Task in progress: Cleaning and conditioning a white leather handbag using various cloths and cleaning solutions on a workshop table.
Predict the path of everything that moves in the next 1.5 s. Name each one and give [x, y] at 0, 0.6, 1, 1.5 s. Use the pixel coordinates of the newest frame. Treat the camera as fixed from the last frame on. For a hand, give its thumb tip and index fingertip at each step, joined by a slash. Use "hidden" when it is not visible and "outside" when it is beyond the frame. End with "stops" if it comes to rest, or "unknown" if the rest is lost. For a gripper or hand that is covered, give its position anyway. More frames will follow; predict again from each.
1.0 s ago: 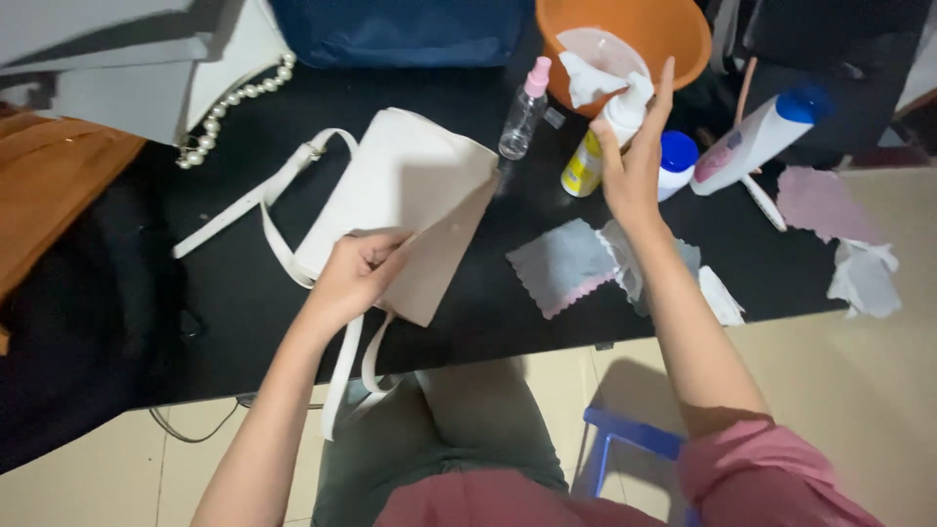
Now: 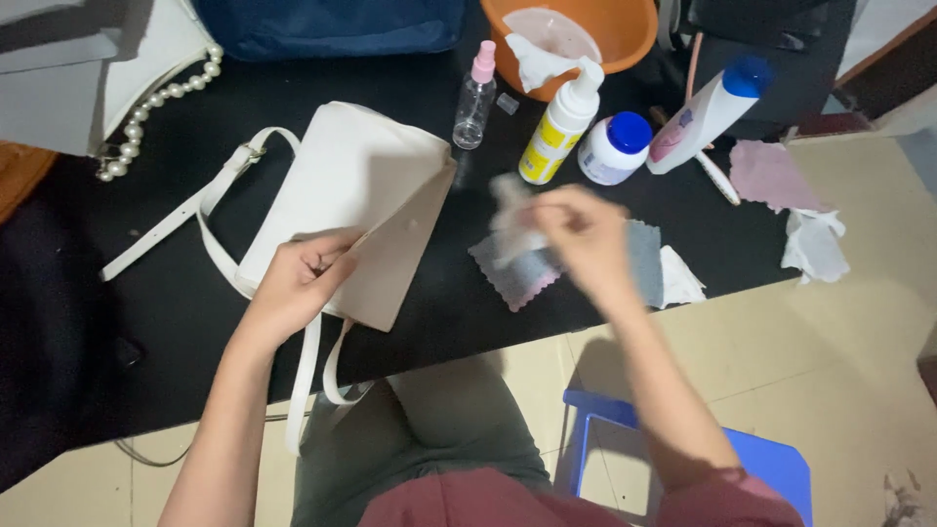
crumpled white wipe: [512, 220] [449, 196] stops
right hand: [529, 206]/[526, 203] [445, 188]/[447, 186] [432, 210]/[436, 209] [443, 193]/[446, 191]

